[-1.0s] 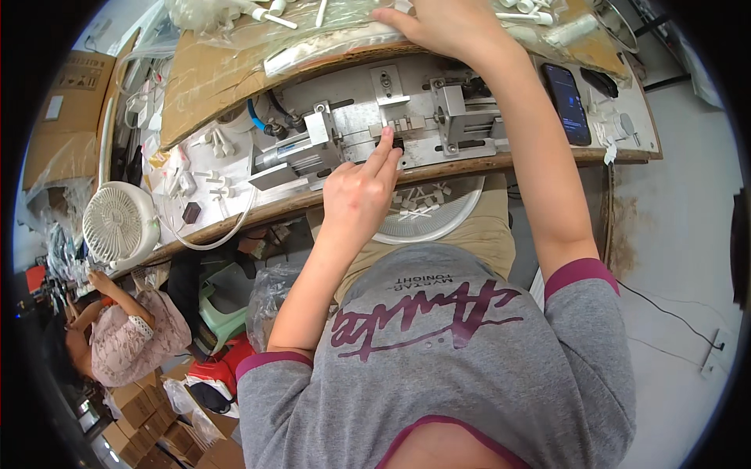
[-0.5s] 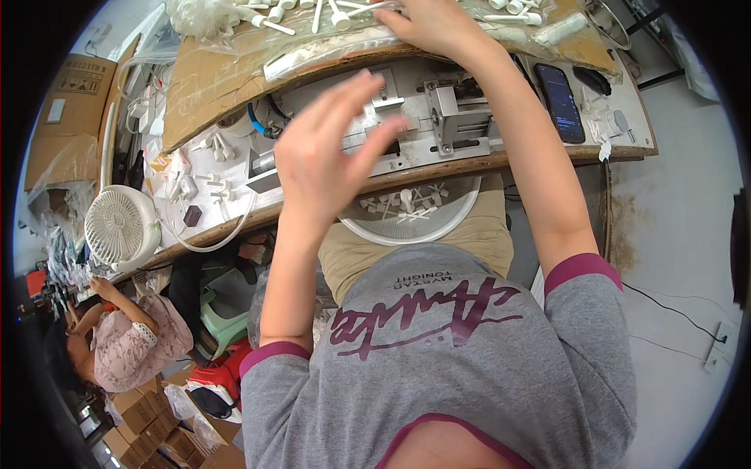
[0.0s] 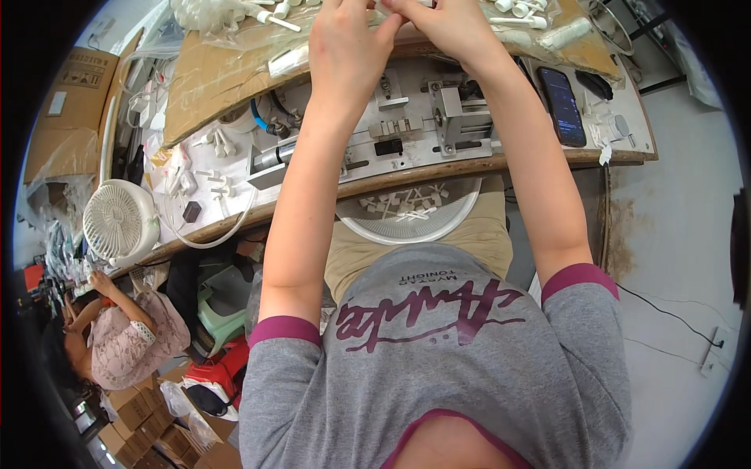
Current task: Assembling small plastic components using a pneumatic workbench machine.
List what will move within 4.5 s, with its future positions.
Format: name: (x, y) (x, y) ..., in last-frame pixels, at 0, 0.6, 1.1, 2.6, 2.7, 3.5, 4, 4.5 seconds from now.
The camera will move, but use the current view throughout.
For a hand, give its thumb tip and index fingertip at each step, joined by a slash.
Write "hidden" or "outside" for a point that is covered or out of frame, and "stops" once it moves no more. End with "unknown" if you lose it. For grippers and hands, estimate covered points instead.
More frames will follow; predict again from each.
white plastic stem with cap: hidden (458, 57) (457, 86) (478, 100) (452, 101) (387, 129) (388, 126) (387, 151)
white plastic stem with cap: hidden hidden hidden hidden hidden (357, 5) (357, 5) (403, 85)
left hand: (391, 13)/outside (399, 179)/(396, 157) (401, 174)/(397, 155) (390, 178)/(392, 153) (401, 174)/(401, 142) (391, 178)/(394, 157) (394, 174)/(395, 155) (358, 97)/(349, 75)
right hand: outside (459, 56)/(451, 51) (467, 85)/(451, 87) (477, 118)/(458, 120) (448, 129)/(434, 121) (588, 105)/(588, 101) (374, 19)/outside (416, 118)/(410, 90)

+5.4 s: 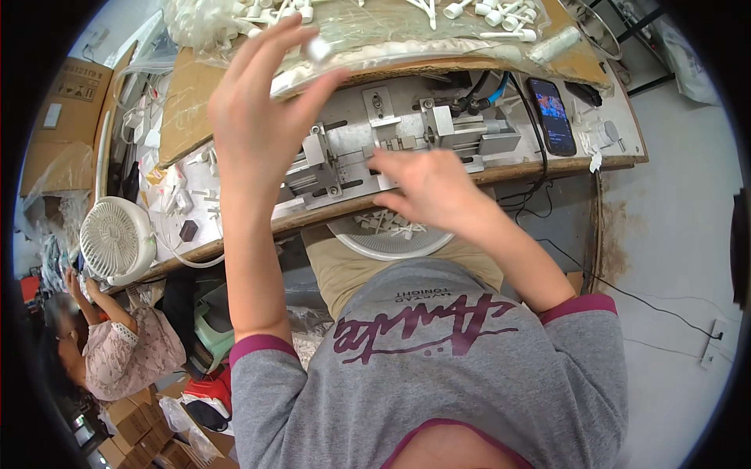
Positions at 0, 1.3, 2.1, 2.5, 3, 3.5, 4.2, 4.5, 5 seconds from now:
white plastic stem with cap: (315, 47) (377, 189) (387, 160) (382, 148) (384, 152) (382, 215) hidden hidden hidden
white plastic stem with cap: hidden hidden hidden hidden hidden (397, 160) (383, 149) (381, 146) (388, 159)
white plastic stem with cap: hidden hidden hidden hidden outside (424, 158) (438, 133) (440, 128) (426, 149)
handful of white plastic stems with caps: hidden outside (331, 21) stops
left hand: (331, 57)/(319, 27) (380, 226)/(385, 200) (396, 202)/(395, 180) (390, 193)/(390, 173) (394, 192)/(390, 169) (384, 192)/(390, 138) (386, 192)/(390, 174) (391, 193)/(393, 172) (376, 161)/(365, 136)
right hand: (386, 191)/(380, 167) (266, 26)/outside (382, 25)/(332, 6) (397, 15)/(393, 7) outside (446, 138)/(435, 134) (466, 143)/(451, 128) (452, 145)/(441, 123) (430, 183)/(431, 159)

